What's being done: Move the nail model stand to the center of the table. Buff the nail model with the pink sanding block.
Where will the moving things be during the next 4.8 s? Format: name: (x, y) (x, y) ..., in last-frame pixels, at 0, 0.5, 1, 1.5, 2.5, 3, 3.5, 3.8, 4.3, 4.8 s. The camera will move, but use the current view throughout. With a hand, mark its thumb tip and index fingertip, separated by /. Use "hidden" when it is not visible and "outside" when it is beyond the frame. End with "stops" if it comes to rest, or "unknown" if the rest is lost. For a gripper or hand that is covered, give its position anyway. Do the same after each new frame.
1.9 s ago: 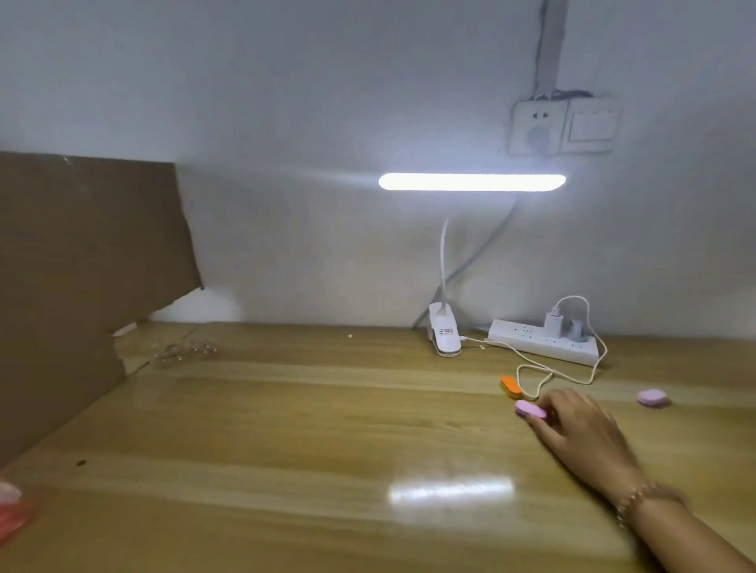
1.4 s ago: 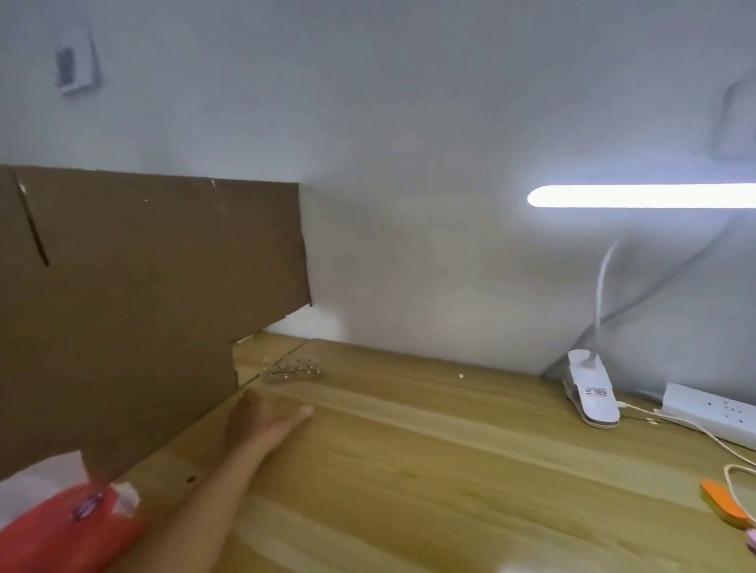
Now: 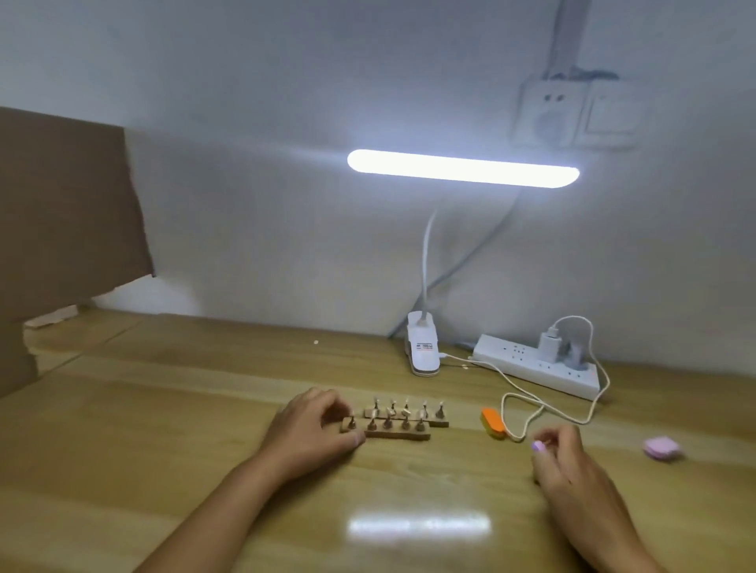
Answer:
pink and purple sanding block: (539, 447) (487, 468) (497, 458) (489, 461) (494, 454) (493, 455) (493, 457) (496, 459) (489, 467) (474, 470)
wooden nail model stand: (387, 432) (425, 459) (426, 460) (421, 462) (421, 460) (420, 461) (419, 460) (417, 457) (410, 444) (408, 445)
nail model on metal peg: (421, 423) (466, 453) (465, 453) (463, 452) (463, 455) (465, 451) (469, 450) (474, 451) (463, 459) (450, 463)
nail model on metal peg: (405, 422) (448, 449) (449, 449) (447, 448) (448, 447) (448, 448) (448, 447) (447, 441) (439, 424) (437, 424)
left hand: (365, 435)/(350, 414) (392, 452)/(391, 432) (395, 451)/(390, 434) (395, 451)/(388, 437) (396, 448)/(387, 436) (396, 448)/(389, 433) (397, 447)/(388, 433) (396, 444)/(386, 431) (388, 438)/(371, 421) (444, 468)/(454, 456)
right hand: (533, 440)/(534, 452) (455, 471)/(452, 443) (463, 465)/(465, 466) (461, 463)/(448, 443) (461, 450)/(463, 452) (456, 454)/(461, 451) (457, 456)/(477, 464) (461, 454)/(486, 468) (447, 467)/(466, 479) (443, 469)/(455, 470)

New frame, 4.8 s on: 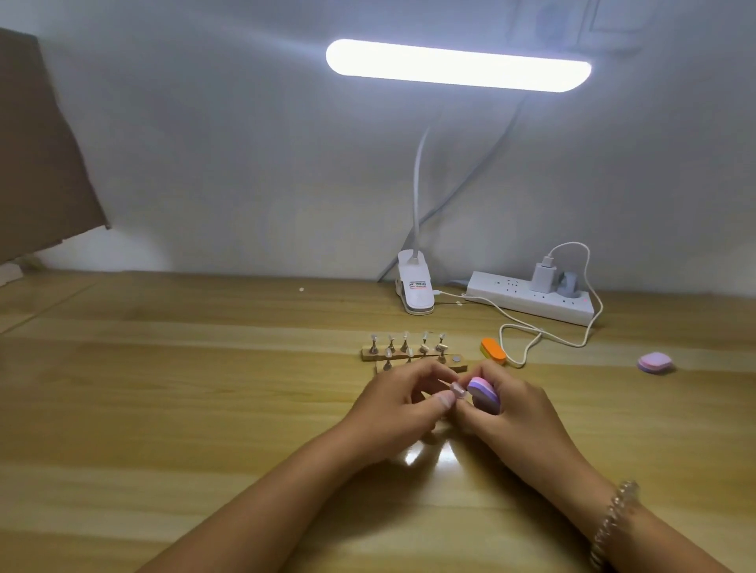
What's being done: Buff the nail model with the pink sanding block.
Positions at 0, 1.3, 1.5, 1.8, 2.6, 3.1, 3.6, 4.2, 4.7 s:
pink and purple sanding block: (483, 393) (472, 366) (473, 368) (454, 375) (458, 377) (459, 378) (460, 375) (458, 383) (461, 386)
nail model on metal peg: (457, 390) (445, 372) (444, 374) (439, 378) (444, 385) (445, 383) (446, 380) (445, 391) (447, 390)
left hand: (452, 395)/(461, 383) (439, 369)/(443, 380) (439, 375)/(442, 383) (437, 376)/(443, 385) (442, 382)/(448, 393) (442, 393)/(450, 396) (436, 383)/(448, 389) (444, 387)/(457, 393) (446, 389)/(455, 389)
right hand: (451, 396)/(463, 395) (479, 360)/(460, 360) (464, 368)/(451, 345) (452, 386)/(440, 344) (449, 388)/(455, 372) (449, 396)/(452, 373) (455, 390)/(457, 372) (454, 407)/(453, 373) (452, 416)/(460, 379)

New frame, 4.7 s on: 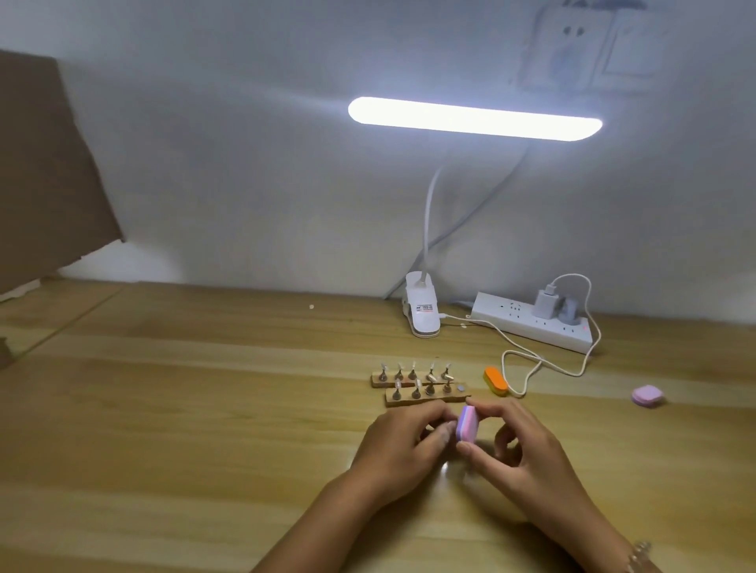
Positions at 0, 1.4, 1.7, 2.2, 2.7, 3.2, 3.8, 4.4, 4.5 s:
left hand: (453, 425)/(461, 423) (450, 420)/(464, 433) (450, 419)/(461, 428) (455, 428)/(462, 434) (458, 426)/(461, 437) (451, 412)/(459, 426) (450, 422)/(456, 438) stops
right hand: (458, 451)/(466, 417) (457, 441)/(460, 415) (454, 446)/(457, 415) (457, 441)/(461, 413) (460, 435)/(463, 411) (462, 436)/(467, 407) (455, 454)/(448, 409) (451, 464)/(446, 422) (454, 450)/(453, 409)

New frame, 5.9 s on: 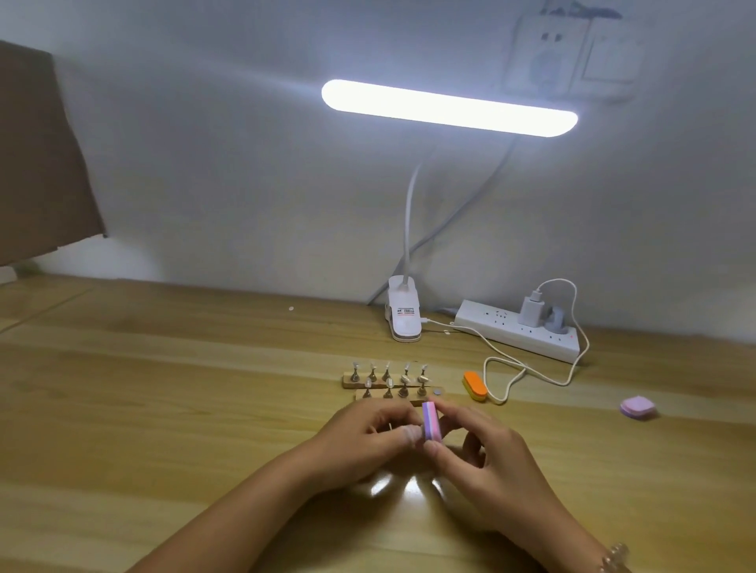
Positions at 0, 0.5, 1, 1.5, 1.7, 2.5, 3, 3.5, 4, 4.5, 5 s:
nail model on metal peg: (419, 431) (425, 432) (423, 432) (413, 428) (418, 430) (421, 426) (419, 424) (420, 425) (422, 423) (420, 414) (421, 415)
left hand: (421, 427)/(430, 441) (424, 430)/(434, 444) (421, 429)/(428, 443) (420, 424)/(430, 436) (421, 427)/(428, 437) (423, 423)/(431, 437) (418, 421)/(426, 436) (416, 429)/(423, 432) (415, 428)/(429, 427) (413, 421)/(422, 424) (422, 412)/(420, 429)
right hand: (425, 450)/(422, 399) (427, 440)/(427, 392) (425, 442)/(424, 398) (421, 459)/(418, 420) (424, 462)/(422, 421) (421, 443)/(426, 405) (417, 460)/(423, 420) (423, 458)/(424, 422) (424, 456)/(424, 412) (420, 460)/(419, 421) (419, 468)/(415, 423)

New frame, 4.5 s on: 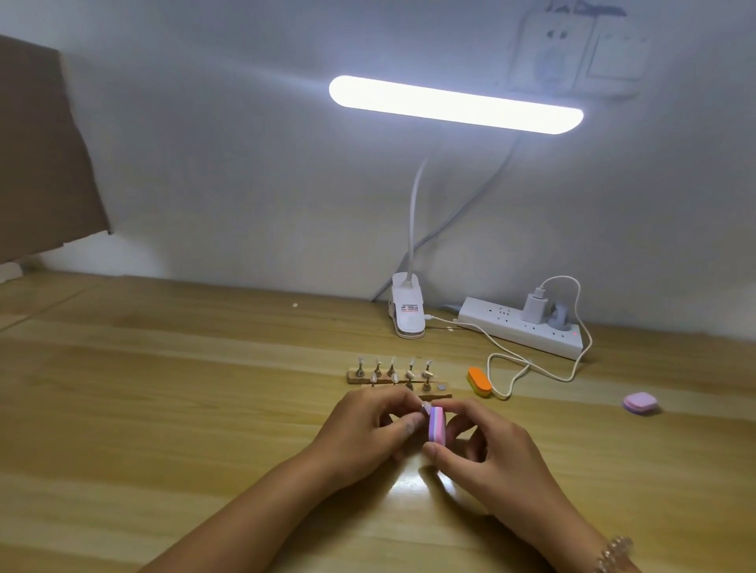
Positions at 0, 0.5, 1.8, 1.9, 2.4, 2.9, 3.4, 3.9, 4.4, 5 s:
pink and purple sanding block: (437, 425) (435, 429) (436, 424) (439, 422) (432, 435) (436, 431) (437, 425) (487, 417) hidden hidden
left hand: (418, 416)/(427, 418) (428, 407)/(426, 423) (424, 409)/(431, 429) (427, 410)/(433, 431) (428, 414)/(430, 433) (427, 416)/(430, 433) (426, 412)/(427, 433) (428, 409)/(431, 429) (424, 422)/(439, 424) (425, 423)/(445, 422)
right hand: (426, 454)/(426, 416) (425, 461)/(421, 417) (414, 455)/(446, 425) (417, 451)/(450, 423) (409, 464)/(443, 433) (413, 460)/(439, 426) (416, 455)/(431, 413) (468, 432)/(466, 374) (437, 428)/(439, 411) (430, 430)/(432, 422)

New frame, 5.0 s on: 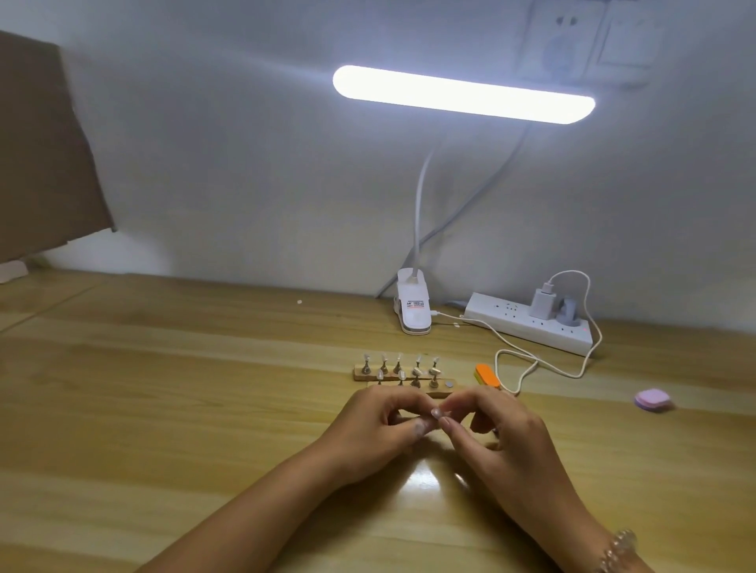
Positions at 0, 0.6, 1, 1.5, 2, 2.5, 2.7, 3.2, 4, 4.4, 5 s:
wooden nail model stand: (412, 388) (412, 388) (412, 388) (412, 388) (411, 391) (425, 420) (424, 420) (424, 420) (425, 419) (430, 424) (417, 406)
nail model on metal peg: (436, 415) (436, 417) (441, 422) (440, 423) (483, 399) (473, 409) (470, 415) (469, 415) (465, 410) (472, 416) (458, 392)
nail model on metal peg: (433, 379) (433, 379) (433, 379) (433, 379) (433, 379) (446, 411) (447, 411) (446, 412) (446, 407) (452, 413) (453, 404)
left hand: (434, 420)/(454, 420) (435, 421)/(450, 424) (436, 422)/(446, 410) (439, 426)/(448, 406) (389, 400)/(378, 375) (387, 406)/(392, 392) (386, 406)/(391, 394) (383, 410)/(387, 394) (389, 417)/(388, 399) (396, 426)/(392, 405) (419, 418)/(412, 393)
right hand: (439, 427)/(441, 419) (436, 434)/(442, 425) (437, 440)/(446, 429) (440, 441)/(443, 433) (475, 410)/(482, 411) (468, 414)/(475, 419) (464, 420)/(471, 421) (452, 417)/(470, 419) (447, 432)/(456, 389) (454, 429)/(457, 418) (453, 410)/(460, 405)

